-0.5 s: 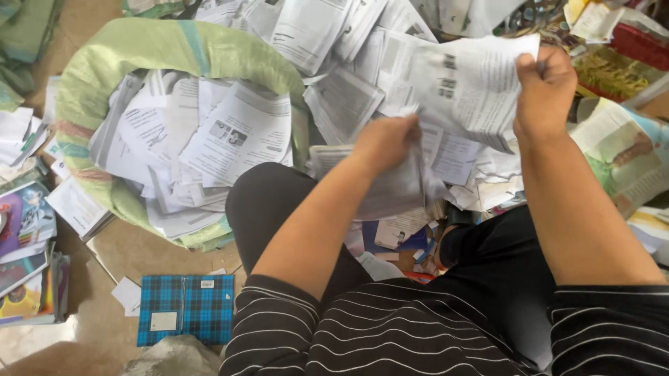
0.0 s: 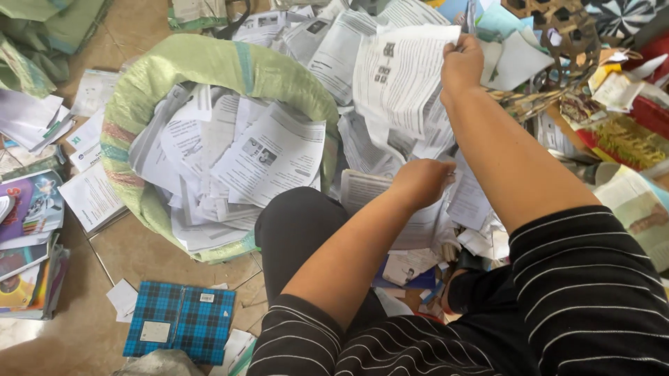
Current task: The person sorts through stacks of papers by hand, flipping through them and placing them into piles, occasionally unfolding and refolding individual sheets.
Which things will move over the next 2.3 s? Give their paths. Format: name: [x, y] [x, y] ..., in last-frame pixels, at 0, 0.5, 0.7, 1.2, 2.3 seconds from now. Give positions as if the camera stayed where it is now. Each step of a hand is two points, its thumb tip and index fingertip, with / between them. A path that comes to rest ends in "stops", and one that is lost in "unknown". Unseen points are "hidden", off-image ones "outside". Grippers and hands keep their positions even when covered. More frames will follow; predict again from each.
printed sheet with dark pictures: [402, 78] [347, 72] stops
bundle of printed pages: [397, 209] [438, 112] [447, 116] [453, 106] [478, 155]
left hand: [453, 181]/[449, 175] [436, 125]/[427, 124] [432, 121]/[421, 119] [433, 124]/[424, 118] [489, 172]/[484, 149]
right hand: [449, 44]/[450, 39] [449, 130]/[467, 103] [434, 196]/[464, 152] [459, 169]/[478, 151] [504, 167]/[494, 146]

